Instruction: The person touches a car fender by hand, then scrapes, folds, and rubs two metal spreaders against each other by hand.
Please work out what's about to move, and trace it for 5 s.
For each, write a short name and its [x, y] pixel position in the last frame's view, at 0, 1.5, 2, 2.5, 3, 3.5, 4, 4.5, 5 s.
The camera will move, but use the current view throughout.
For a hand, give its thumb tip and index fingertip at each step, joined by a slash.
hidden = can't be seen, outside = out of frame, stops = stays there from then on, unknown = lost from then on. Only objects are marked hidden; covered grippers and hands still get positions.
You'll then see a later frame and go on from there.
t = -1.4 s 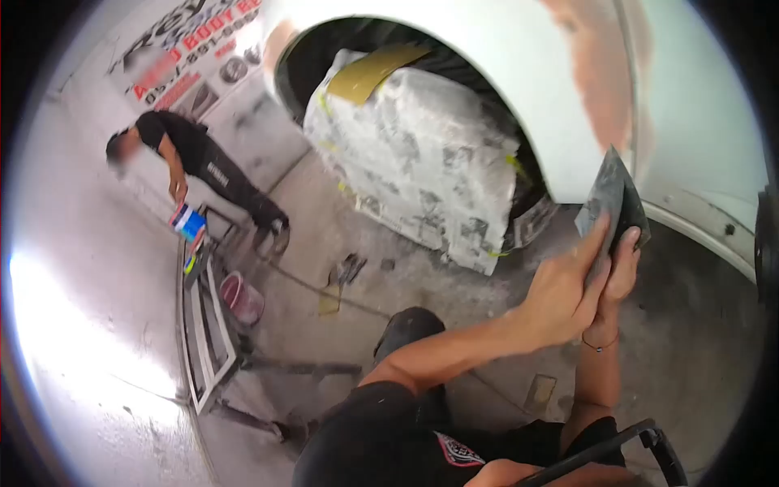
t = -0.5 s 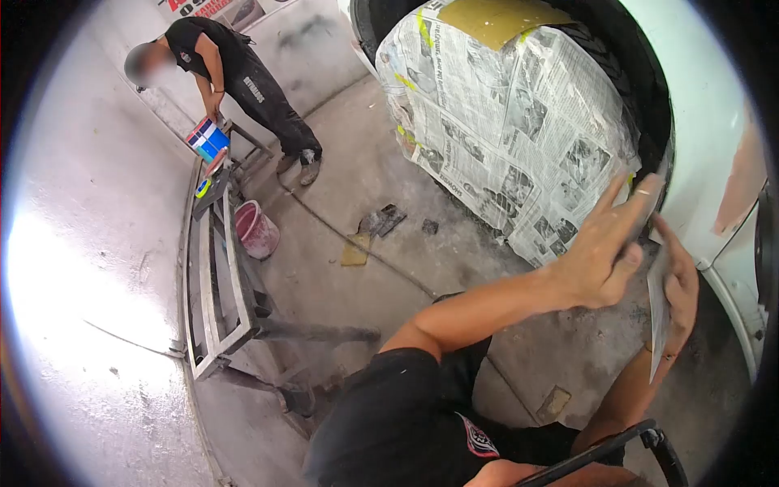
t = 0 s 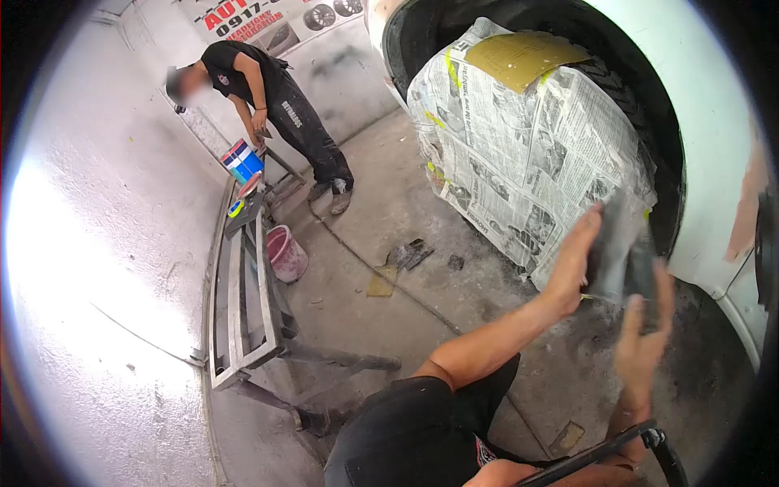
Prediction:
grey metal spreader: [609, 243] [650, 264] hidden hidden hidden hidden hidden hidden hidden
dark mottled metal spreader: [641, 278] [645, 290] [747, 337] [746, 353] hidden hidden hidden [742, 335] [740, 330]
left hand: [596, 222]/[593, 203] [626, 260]/[622, 230] outside [728, 110]/[689, 39] [699, 251]/[714, 209] [691, 234]/[683, 196] [668, 299]/[677, 258] [628, 241]/[640, 244] [599, 223]/[653, 269]
right hand: [636, 299]/[654, 263] [653, 308]/[660, 264] unknown

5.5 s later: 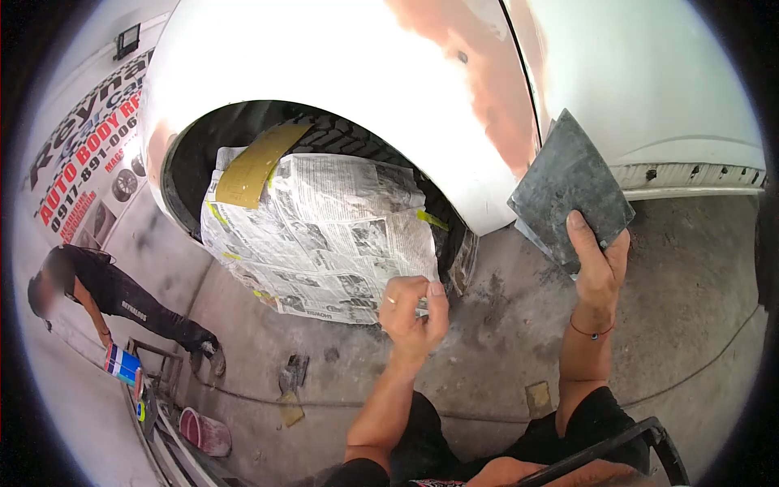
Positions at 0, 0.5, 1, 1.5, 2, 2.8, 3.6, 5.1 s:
grey metal spreader: [571, 191] [571, 192] [566, 192] [549, 199] [481, 250] [420, 266] [425, 262] [507, 219]
dark mottled metal spreader: [555, 223] [555, 226] [550, 226] [535, 231] [479, 310] [427, 313] [432, 311] [512, 244]
left hand: [432, 281]/[429, 288] [375, 268]/[388, 306] [408, 277]/[395, 286] [399, 265]/[405, 258] [328, 282]/[402, 237] [329, 289]/[406, 253] [328, 287]/[399, 245] [433, 271]/[450, 263]
right hand: [579, 213]/[569, 189] [575, 216]/[568, 194] [573, 217]/[565, 191] [556, 223]/[546, 201] [501, 250]/[494, 244] [429, 259]/[419, 258] [433, 259]/[425, 258] [525, 208]/[524, 199]

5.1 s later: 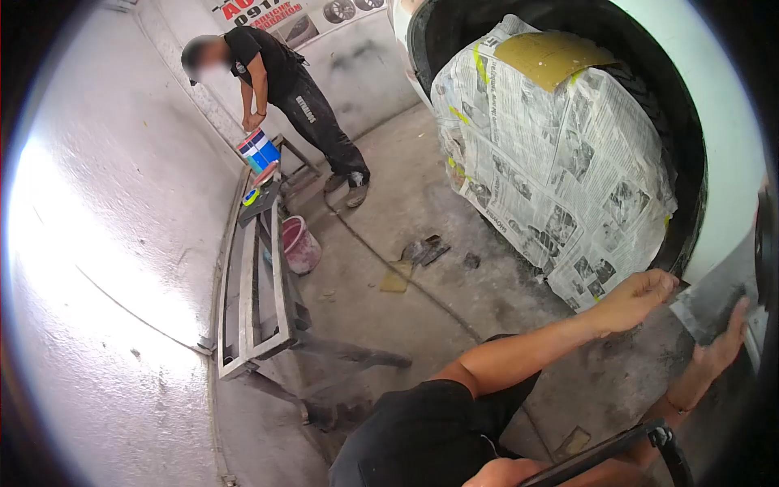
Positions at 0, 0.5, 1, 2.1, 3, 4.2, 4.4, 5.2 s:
grey metal spreader: [718, 292] [740, 319] [734, 312] [744, 311] [749, 301] stops
dark mottled metal spreader: [706, 315] [731, 333] [720, 328] stops
left hand: [670, 284]/[674, 287] [653, 270]/[653, 311] [660, 324]/[657, 277] [631, 365]/[651, 328] [622, 370]/[641, 336] stops

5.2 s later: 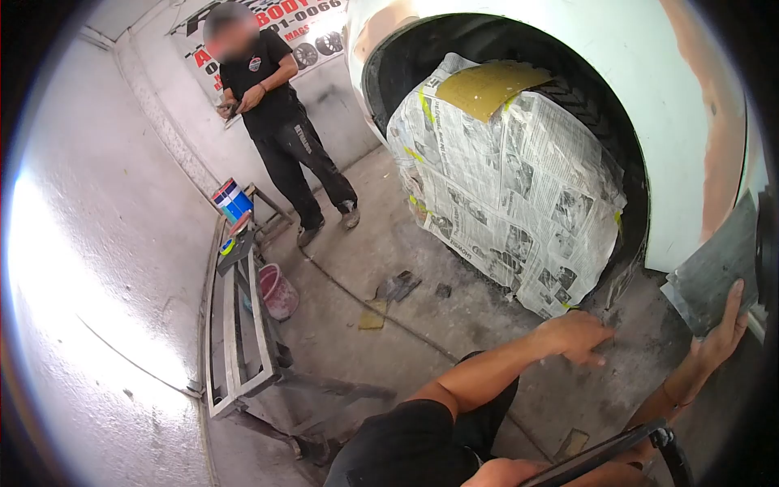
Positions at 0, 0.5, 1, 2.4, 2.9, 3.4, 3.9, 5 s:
grey metal spreader: [716, 268] [730, 286] [725, 288] [722, 264] [732, 264] stops
dark mottled metal spreader: [695, 300] [716, 305] [712, 307] [700, 293] [708, 292] stops
left hand: [596, 365]/[612, 330] [543, 359]/[551, 333] [523, 393]/[528, 361] [610, 318]/[607, 319] [621, 313]/[607, 314] [611, 299]/[615, 293] [606, 283]/[601, 287] [610, 289]/[607, 293]
right hand: [736, 289]/[733, 276] [748, 298]/[752, 316] [736, 324]/[749, 309] [737, 294]/[739, 276] [741, 301]/[742, 279] stops

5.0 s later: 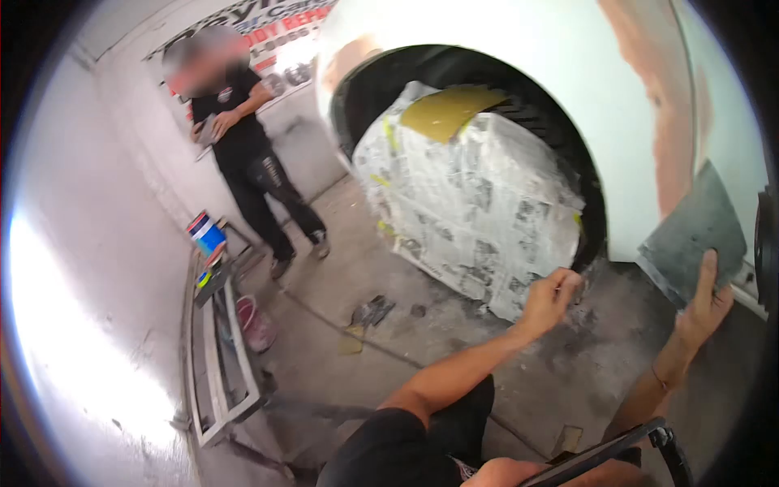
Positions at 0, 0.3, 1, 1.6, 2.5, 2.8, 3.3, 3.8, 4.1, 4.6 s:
grey metal spreader: [694, 235] [684, 241] [539, 239] [558, 243] [554, 262] [557, 239] [595, 237] [574, 227] stops
dark mottled metal spreader: [674, 267] [670, 262] [656, 259] [667, 238] [652, 229] [674, 240] [663, 255] [640, 242] [632, 242] [625, 258]
left hand: [575, 282]/[574, 286] [563, 280]/[562, 296] [536, 257]/[536, 246] [517, 256]/[522, 246] [528, 248]/[546, 247] [541, 234]/[547, 222] [586, 232]/[575, 219] [570, 223]/[567, 214] [571, 223]/[568, 217] [571, 230]/[569, 222]
right hand: [710, 262]/[707, 244] [690, 252]/[688, 244] [657, 255]/[654, 248] [677, 248]/[682, 219] [674, 237]/[677, 216] [663, 243]/[681, 225] [648, 266]/[642, 254] [614, 254]/[617, 241] [606, 257]/[608, 239] [611, 272]/[609, 248]

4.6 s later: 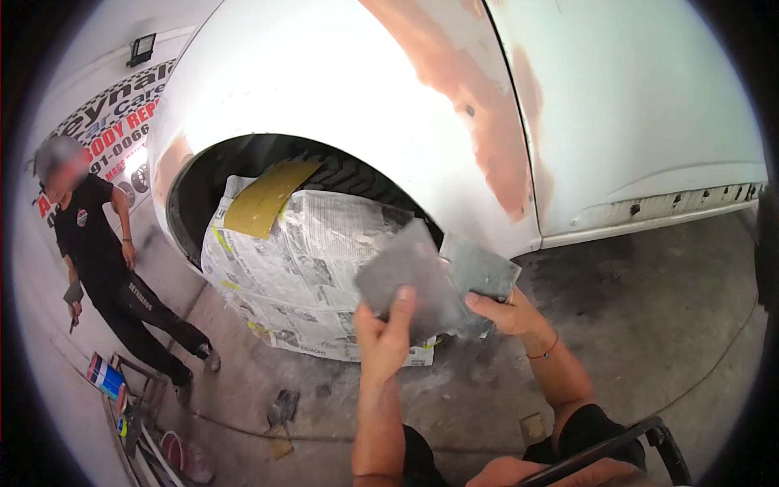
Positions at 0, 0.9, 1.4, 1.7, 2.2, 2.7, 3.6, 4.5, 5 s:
grey metal spreader: [408, 280] [403, 286] [526, 327] [453, 292] [419, 284] [436, 285] [438, 283] [441, 285] [446, 297]
dark mottled metal spreader: [477, 282] [429, 303] [492, 269] [477, 297] [461, 305] [469, 300] [470, 297] [459, 292] [475, 310]
left hand: [403, 289]/[401, 279] [408, 304]/[407, 273] [520, 353]/[515, 298] [474, 335]/[466, 307] [414, 297]/[442, 307] [444, 297]/[437, 279] [444, 300]/[437, 280] [445, 294]/[426, 270] [459, 312]/[460, 302]
right hand: [467, 302]/[456, 281] [447, 379]/[427, 282] [519, 291]/[472, 227] [499, 350]/[458, 252] [465, 360]/[445, 264] [503, 336]/[449, 257] [482, 343]/[443, 259] [461, 338]/[442, 262] [502, 349]/[451, 268]

